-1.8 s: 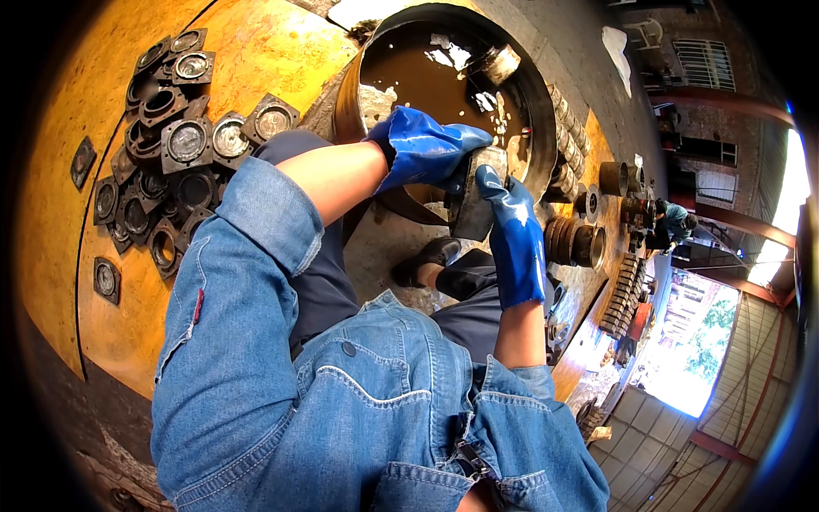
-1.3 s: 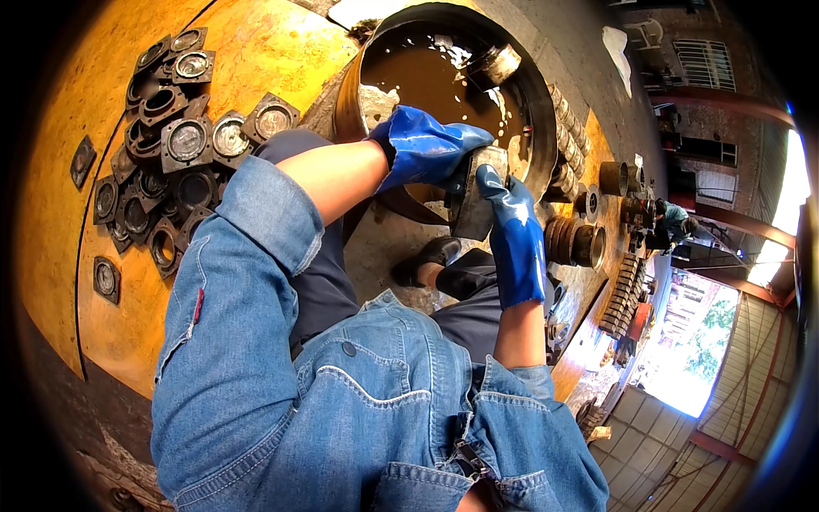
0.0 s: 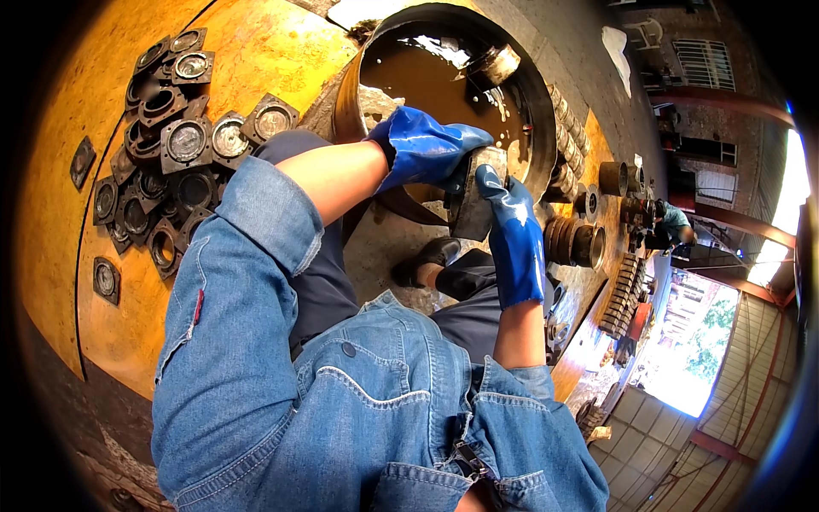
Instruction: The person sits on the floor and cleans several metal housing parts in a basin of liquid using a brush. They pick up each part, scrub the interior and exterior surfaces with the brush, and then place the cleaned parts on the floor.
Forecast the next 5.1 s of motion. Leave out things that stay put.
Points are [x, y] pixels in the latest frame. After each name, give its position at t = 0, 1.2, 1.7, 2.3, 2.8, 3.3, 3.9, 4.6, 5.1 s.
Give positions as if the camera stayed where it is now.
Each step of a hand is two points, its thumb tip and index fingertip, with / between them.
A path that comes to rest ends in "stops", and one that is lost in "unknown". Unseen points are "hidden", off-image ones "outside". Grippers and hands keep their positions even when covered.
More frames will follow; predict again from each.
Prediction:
square metal bearing housing: [476, 195] [475, 194] [475, 194] [452, 186] [360, 98] [335, 64] [542, 203] [561, 189] [561, 189]
left hand: [489, 137]/[492, 158] [489, 139]/[494, 157] [488, 144]/[496, 154] [471, 185]/[492, 148] [426, 92]/[418, 117] [425, 75]/[409, 91] [626, 277]/[607, 274] [490, 143]/[467, 152] [440, 95]/[426, 109]
right hand: [497, 175]/[494, 181] [493, 172]/[489, 187] [495, 173]/[491, 182] [486, 173]/[490, 180] [458, 168]/[458, 168] [504, 179]/[480, 171] [596, 295]/[593, 296] [553, 259]/[557, 252] [492, 155]/[498, 152]

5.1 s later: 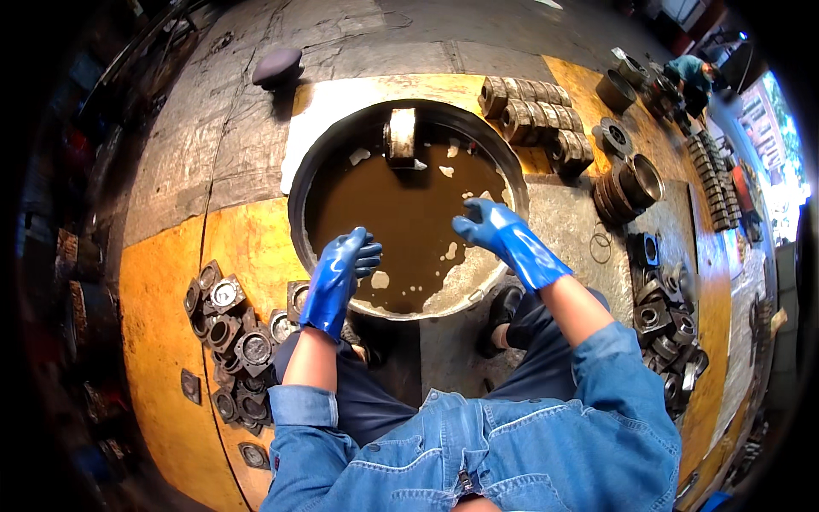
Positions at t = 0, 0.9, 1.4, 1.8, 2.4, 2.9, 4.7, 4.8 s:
square metal bearing housing: [401, 136] [403, 142] [395, 202] [405, 231] [395, 236] [399, 229] [362, 231] [362, 231]
thin metal-handled brush: hidden hidden hidden hidden hidden [455, 256] [399, 242] [395, 240]
left hand: [360, 225]/[371, 236] [337, 199]/[353, 206] [330, 194]/[351, 197] [347, 200]/[365, 202] [407, 261]/[411, 268] [413, 245]/[425, 258] [366, 241]/[338, 229] [366, 241]/[338, 229]
right hand: [451, 220]/[465, 203] [392, 160]/[422, 143] [380, 220]/[411, 202] [406, 245]/[430, 221] [478, 300]/[475, 286] [479, 256]/[473, 249] [424, 255]/[423, 250] [424, 254]/[423, 249]

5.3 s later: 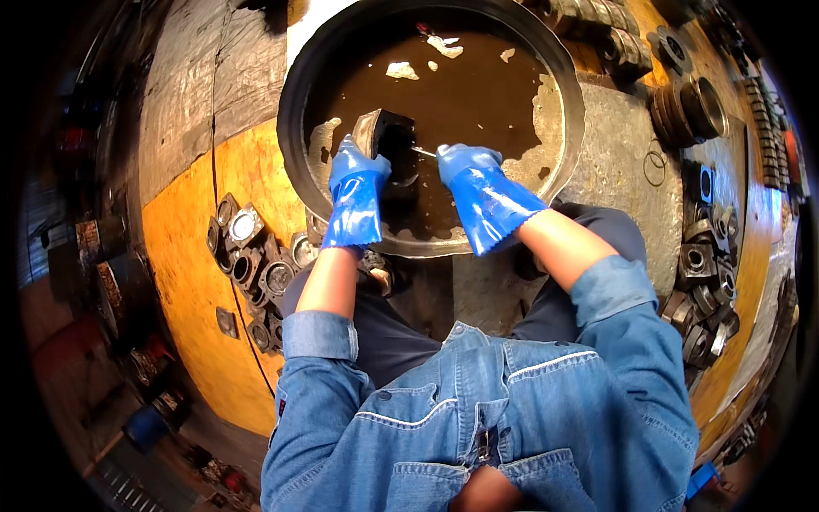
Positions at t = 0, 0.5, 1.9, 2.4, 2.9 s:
thin metal-handled brush: [426, 152] [438, 159] [435, 178] [430, 170] [433, 178]
left hand: [377, 156]/[350, 141] [383, 162]/[360, 147] [390, 135]/[370, 139] [380, 136]/[367, 144] [385, 138]/[363, 142]
right hand: [454, 164]/[452, 160] [465, 174]/[461, 169] [465, 191]/[462, 184] [460, 180]/[458, 180] [462, 189]/[459, 182]

